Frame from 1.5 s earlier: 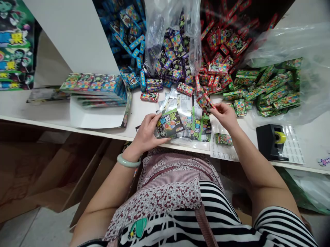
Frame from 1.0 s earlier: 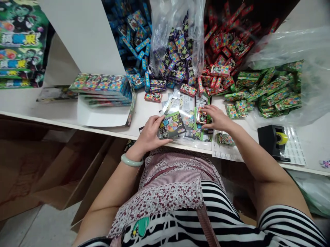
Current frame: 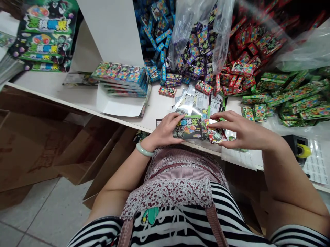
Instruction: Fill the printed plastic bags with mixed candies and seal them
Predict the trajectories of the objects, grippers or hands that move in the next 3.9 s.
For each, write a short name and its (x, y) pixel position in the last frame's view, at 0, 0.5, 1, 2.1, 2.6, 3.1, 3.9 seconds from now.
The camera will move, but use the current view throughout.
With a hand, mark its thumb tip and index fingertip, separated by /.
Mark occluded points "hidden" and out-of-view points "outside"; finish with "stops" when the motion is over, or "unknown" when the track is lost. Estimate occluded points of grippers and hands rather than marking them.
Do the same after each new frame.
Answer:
printed plastic candy bag: (188, 128) (190, 131) (190, 131) (190, 132) (189, 128) (191, 128) (170, 119)
red candy box: (215, 132) (214, 130) (215, 131) (214, 130) (211, 126) (207, 128) hidden
left hand: (184, 142)/(187, 115) (185, 144)/(189, 117) (185, 144)/(188, 117) (186, 148)/(191, 121) (186, 143)/(187, 115) (187, 145)/(189, 117) (173, 133)/(166, 106)
right hand: (217, 141)/(205, 127) (217, 138)/(205, 125) (218, 140)/(205, 129) (216, 139)/(205, 126) (212, 136)/(205, 123) (204, 142)/(202, 116) (190, 73)/(198, 67)

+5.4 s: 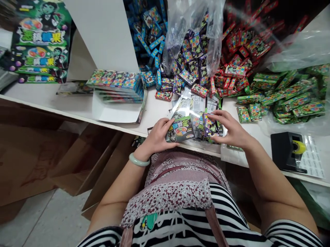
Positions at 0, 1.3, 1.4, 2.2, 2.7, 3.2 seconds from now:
printed plastic candy bag: (179, 130) (179, 129) (178, 129) (150, 126) (168, 129) (178, 131)
purple candy box: (211, 126) (194, 125) hidden hidden hidden hidden
blue candy box: hidden hidden hidden (161, 82) (204, 111) (201, 121)
left hand: (178, 145)/(176, 118) (181, 145)/(176, 117) (180, 144)/(174, 117) (156, 140)/(141, 114) (169, 143)/(162, 117) (178, 147)/(175, 121)
right hand: (211, 135)/(205, 116) (192, 138)/(189, 117) (190, 135)/(184, 121) (162, 83)/(166, 80) (200, 116)/(200, 109) (202, 127)/(200, 112)

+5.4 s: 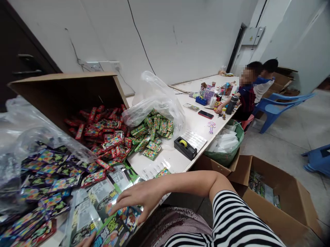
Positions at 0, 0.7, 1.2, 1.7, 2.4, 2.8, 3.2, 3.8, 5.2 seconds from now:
printed plastic candy bag: (118, 228) outside outside outside (143, 230) (144, 230) (145, 231) (140, 236) (147, 220)
right hand: (130, 224)/(110, 215) (117, 233)/(112, 212) (111, 224)/(102, 221) (109, 218)/(104, 219) (112, 218)/(114, 211) (92, 236)/(105, 224) (103, 238)/(109, 232) (146, 168)/(145, 168) (86, 241)/(102, 225)

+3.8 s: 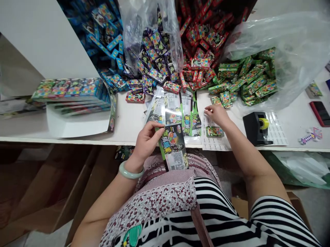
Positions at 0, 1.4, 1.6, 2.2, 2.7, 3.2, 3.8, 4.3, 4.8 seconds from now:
printed plastic candy bag: (173, 145) (184, 144) (184, 143) (69, 77) (69, 89) stops
left hand: (163, 129)/(162, 128) (170, 128)/(164, 128) (168, 132)/(163, 128) (32, 88)/(29, 79) (128, 106)/(124, 98) (203, 120)/(203, 117) (206, 116)/(208, 112) (208, 117)/(209, 115) (209, 118)/(209, 117)
right hand: (207, 112)/(205, 111) (165, 126)/(173, 125) (164, 127)/(170, 124) (170, 123)/(175, 122) (222, 118)/(221, 118) (223, 121)/(225, 115) (228, 118)/(228, 116) (227, 121)/(226, 118) (228, 120)/(230, 121)

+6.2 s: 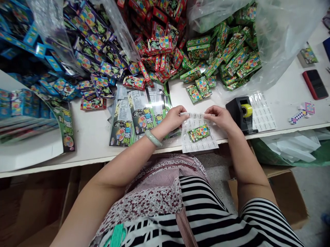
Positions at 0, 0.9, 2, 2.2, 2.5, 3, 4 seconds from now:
left hand: (189, 116)/(186, 116) (188, 117)/(186, 120) (187, 118)/(185, 121) (186, 119)/(184, 122) (186, 120)/(185, 120) (165, 119)/(167, 114) (149, 146)/(144, 130)
right hand: (203, 117)/(206, 115) (194, 117)/(197, 117) (194, 120)/(195, 114) (197, 122)/(196, 114) (197, 122)/(196, 115) (192, 118)/(188, 113) (139, 108)/(138, 98)

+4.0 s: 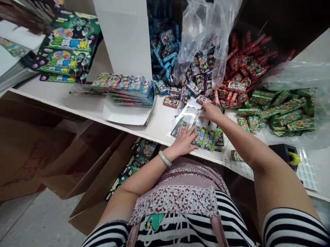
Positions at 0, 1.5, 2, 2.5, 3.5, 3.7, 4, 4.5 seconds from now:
printed plastic candy bag: (186, 123) (203, 127) (205, 140) (195, 161) (196, 160) (195, 158) (195, 154) (193, 153)
right hand: (199, 117)/(200, 111) (208, 138)/(210, 131) (208, 146)/(213, 146) (213, 151)/(216, 136) (209, 141)/(212, 141) (206, 137)/(210, 132) (205, 136)/(207, 134) (198, 131)/(200, 132)

